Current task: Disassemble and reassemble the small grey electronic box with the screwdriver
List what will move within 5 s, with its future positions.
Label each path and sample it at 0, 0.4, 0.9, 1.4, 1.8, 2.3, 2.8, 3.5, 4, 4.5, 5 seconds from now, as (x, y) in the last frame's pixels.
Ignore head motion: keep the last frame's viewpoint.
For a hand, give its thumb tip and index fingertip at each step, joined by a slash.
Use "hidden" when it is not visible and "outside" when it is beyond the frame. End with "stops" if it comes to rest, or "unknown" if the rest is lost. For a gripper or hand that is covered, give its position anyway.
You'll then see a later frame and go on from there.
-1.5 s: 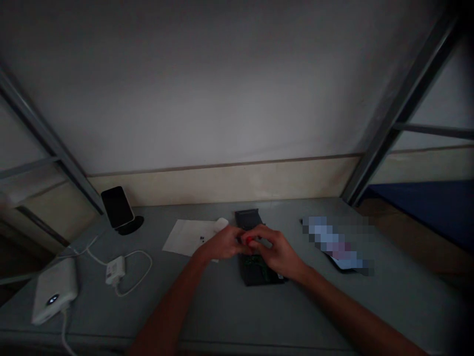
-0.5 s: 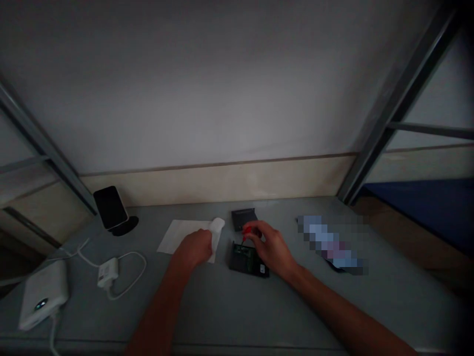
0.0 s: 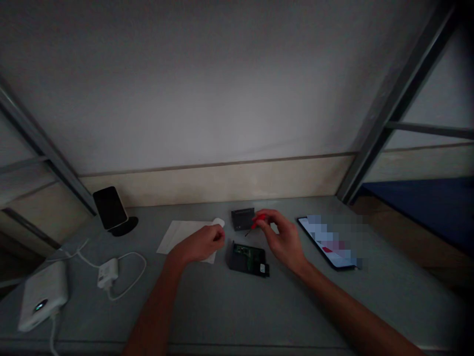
red-handled screwdriver: (258, 221) (259, 220) (258, 222) (259, 227) (258, 234) (258, 240) (261, 239) stops
left hand: (225, 241)/(223, 246) (242, 234)/(244, 240) (243, 234)/(245, 241) (251, 242)/(253, 244) (255, 256)/(260, 260) (252, 252)/(259, 260) (251, 260)/(261, 251) (266, 280)/(268, 253) stops
right hand: (259, 222)/(257, 216) (260, 220)/(259, 215) (260, 222)/(257, 218) (259, 227)/(258, 225) (258, 237)/(254, 237) (261, 242)/(253, 245) (263, 242)/(258, 243) (264, 242)/(257, 243) (263, 241)/(257, 243) (263, 242)/(258, 246) (258, 244)/(258, 245)

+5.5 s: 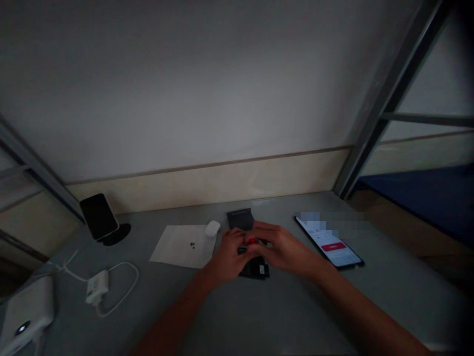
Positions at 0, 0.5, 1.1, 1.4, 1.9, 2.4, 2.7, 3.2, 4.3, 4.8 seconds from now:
red-handled screwdriver: (253, 241) (256, 241) (255, 239) (255, 241) (253, 231) (267, 212) (260, 214) (267, 222) (255, 239) (259, 235)
grey box body with circuit board: (253, 266) (253, 266) (253, 267) (252, 266) (247, 263) (247, 263) (247, 263) (247, 261) (239, 246) (249, 247)
grey box cover: (240, 219) (240, 219) (240, 219) (240, 219) (240, 219) (243, 224) (250, 223) (258, 224) (249, 248) (248, 243)
left hand: (261, 250)/(255, 252) (257, 245)/(259, 248) (259, 252)/(260, 248) (254, 246)/(259, 253) (242, 235)/(246, 225) (236, 229)/(239, 229) (246, 232)/(246, 234) (234, 276)/(241, 235) (237, 258)/(241, 220) (188, 247)/(193, 249)
right hand: (250, 247)/(248, 250) (255, 242)/(249, 247) (254, 247)/(254, 246) (254, 243)/(252, 248) (252, 234)/(251, 234) (259, 219)/(256, 211) (244, 240)/(254, 200) (258, 234)/(255, 207) (251, 263)/(239, 237) (254, 260)/(246, 236)

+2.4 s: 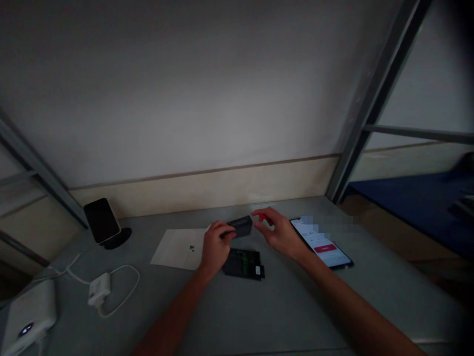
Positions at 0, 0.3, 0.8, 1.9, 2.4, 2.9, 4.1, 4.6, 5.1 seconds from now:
red-handled screwdriver: (263, 217) (256, 218) (263, 226) (252, 243) (256, 239) (256, 231) (260, 217) (256, 223) (256, 224)
grey box body with circuit board: (244, 264) (244, 264) (244, 263) (237, 249) (246, 250) (246, 245) stops
grey box cover: (240, 227) (246, 226) (254, 227) (246, 250) (245, 246) (245, 240) (249, 237) stops
tiny black screw: (190, 247) (190, 247) hidden hidden hidden hidden (232, 230) stops
left hand: (234, 233)/(237, 233) (243, 235)/(243, 237) (232, 278)/(239, 238) (235, 260)/(239, 224) (188, 250)/(193, 253) (193, 252)/(195, 254) (232, 231)/(233, 235) stops
right hand: (255, 223)/(252, 216) (241, 243)/(251, 205) (255, 237)/(252, 211) (248, 266)/(237, 240) (251, 262)/(244, 239) (250, 233)/(247, 237) (262, 219)/(258, 214) (253, 224)/(250, 226) (254, 224)/(250, 226)

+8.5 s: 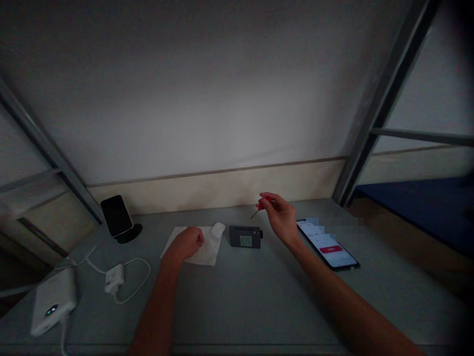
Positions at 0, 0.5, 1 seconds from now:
left hand: (198, 244)/(202, 245) (201, 236)/(203, 241) (231, 223)/(231, 219)

